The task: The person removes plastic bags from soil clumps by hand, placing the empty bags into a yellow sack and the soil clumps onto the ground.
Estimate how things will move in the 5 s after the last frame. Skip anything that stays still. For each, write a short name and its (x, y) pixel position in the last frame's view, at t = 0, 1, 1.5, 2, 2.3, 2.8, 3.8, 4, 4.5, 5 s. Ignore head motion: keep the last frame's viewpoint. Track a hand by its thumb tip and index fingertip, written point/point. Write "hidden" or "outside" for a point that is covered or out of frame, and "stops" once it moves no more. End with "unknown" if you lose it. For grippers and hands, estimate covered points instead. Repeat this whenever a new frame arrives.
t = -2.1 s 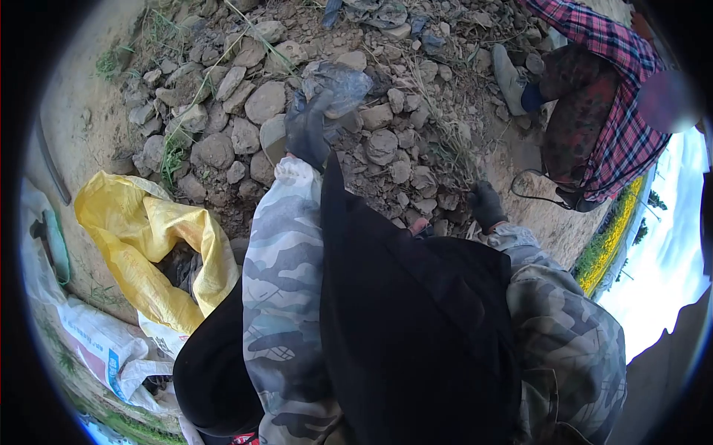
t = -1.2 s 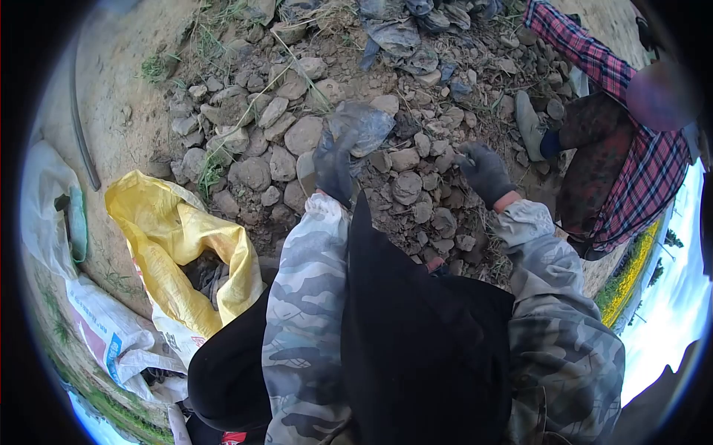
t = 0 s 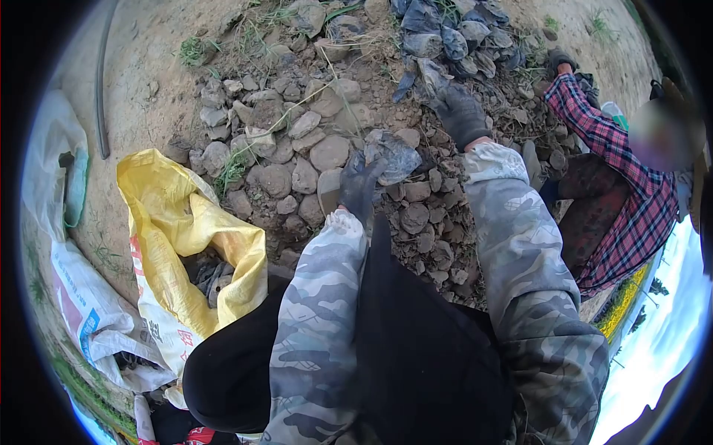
dirt-covered plastic bag: (432, 80) (435, 145) (400, 134) hidden hidden hidden hidden hidden hidden hidden
crumpled grey plastic bag: (443, 98) (443, 98) (443, 98) (443, 98) (434, 84) (394, 136) hidden hidden hidden hidden
blue-grey plastic scrap: hidden hidden hidden hidden hidden hidden (447, 130) (418, 144) hidden hidden
right hand: (437, 102)/(442, 94) (449, 147)/(453, 151) (417, 150)/(420, 156) (438, 117)/(445, 108) (441, 121)/(447, 113) (409, 160)/(418, 158) (464, 142)/(464, 134) (437, 162)/(431, 159) (429, 174)/(425, 165) (481, 153)/(487, 147)

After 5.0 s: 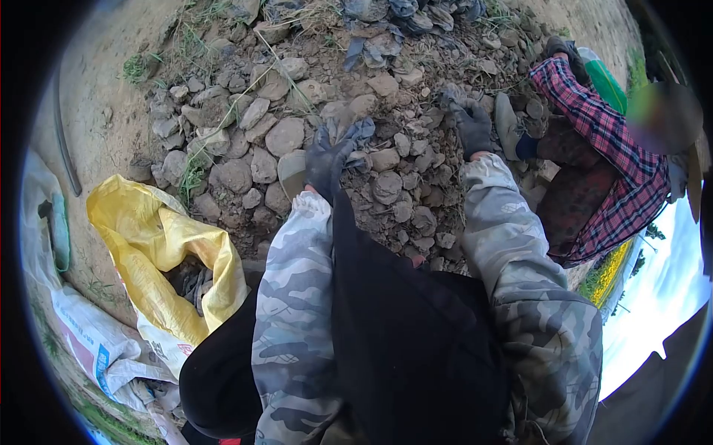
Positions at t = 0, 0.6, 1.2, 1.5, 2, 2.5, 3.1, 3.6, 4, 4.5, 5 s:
bunch of crumpled grey plastic bags: (350, 131) (353, 133) (336, 124) (349, 130) stops
blue-grey plastic scrap: (451, 98) (428, 116) hidden hidden hidden hidden hidden hidden hidden hidden hidden
small plastic bag with soil clump: hidden (380, 49) (380, 49) (379, 47) (391, 86) (408, 104) (411, 111) (420, 116) (421, 110) (422, 107) (428, 111)
left hand: (349, 145)/(351, 132) (350, 152)/(356, 132) (332, 140)/(331, 122) (336, 143)/(338, 131) (338, 147)/(339, 129) (338, 146)/(345, 136) (341, 146)/(342, 127) (337, 138)/(347, 130) (342, 141)/(339, 120) (340, 139)/(340, 124) (338, 141)/(347, 130)
right hand: (450, 111)/(455, 104) (442, 133)/(444, 128) (346, 151)/(349, 143) (382, 59)/(394, 42) (408, 81)/(408, 79) (430, 99)/(431, 86) (415, 100)/(391, 87) (430, 116)/(423, 103) (424, 111)/(424, 94) (428, 113)/(428, 93) (433, 129)/(430, 112)

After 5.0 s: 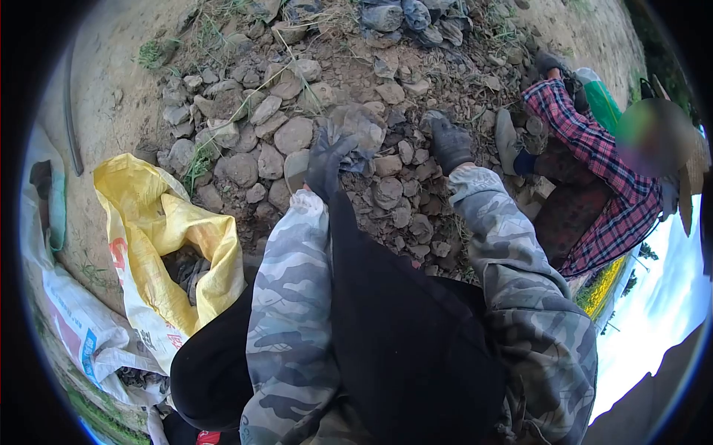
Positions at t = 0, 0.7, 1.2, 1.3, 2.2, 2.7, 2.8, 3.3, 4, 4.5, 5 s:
bunch of crumpled grey plastic bags: (358, 135) (355, 138) (358, 154) (356, 151) (392, 158) (378, 138) (377, 137) (379, 134) (394, 158) stops
small plastic bag with soil clump: (432, 121) (434, 126) (439, 154) (444, 151) (401, 130) hidden hidden hidden hidden hidden hidden
dark blue plastic scrap: hidden hidden hidden hidden hidden hidden hidden hidden hidden (417, 75) (419, 133)
left hand: (346, 143)/(355, 133) (355, 146)/(351, 127) (361, 159)/(349, 137) (362, 156)/(349, 136) (387, 183)/(365, 122) (382, 168)/(363, 137) (382, 165)/(364, 136) (384, 163)/(367, 134) (373, 182)/(376, 156) (369, 177)/(371, 149) (375, 185)/(368, 149)
right hand: (436, 139)/(435, 123) (426, 144)/(426, 133) (462, 146)/(458, 137) (465, 142)/(462, 136) (426, 142)/(415, 136) (394, 94)/(394, 86) (389, 81)/(396, 69) (394, 114)/(388, 112) (400, 110)/(398, 98) (415, 83)/(423, 84) (440, 147)/(436, 144)

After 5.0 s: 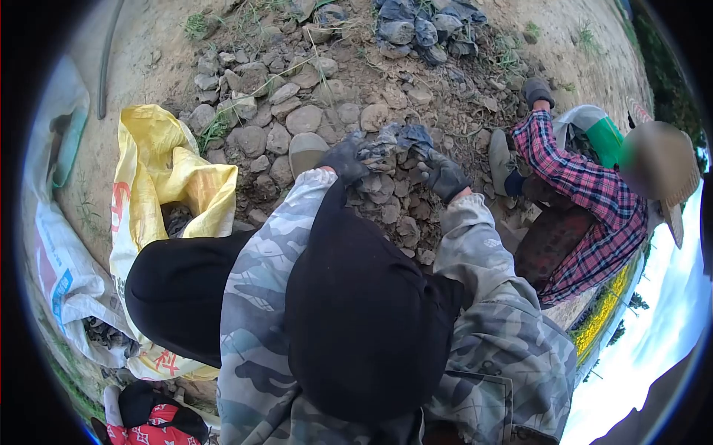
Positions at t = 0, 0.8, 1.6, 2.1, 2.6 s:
bunch of crumpled grey plastic bags: (390, 150) (385, 153) (151, 130) (147, 231) (166, 219)
left hand: (369, 172)/(368, 142) (363, 175)/(380, 151) (179, 167)/(172, 146) (145, 233)/(132, 231) (178, 234)/(171, 230)
right hand: (433, 151)/(429, 148) (393, 156)/(392, 148) (383, 159)/(381, 156) (382, 154)/(381, 150) (385, 159)/(386, 157)

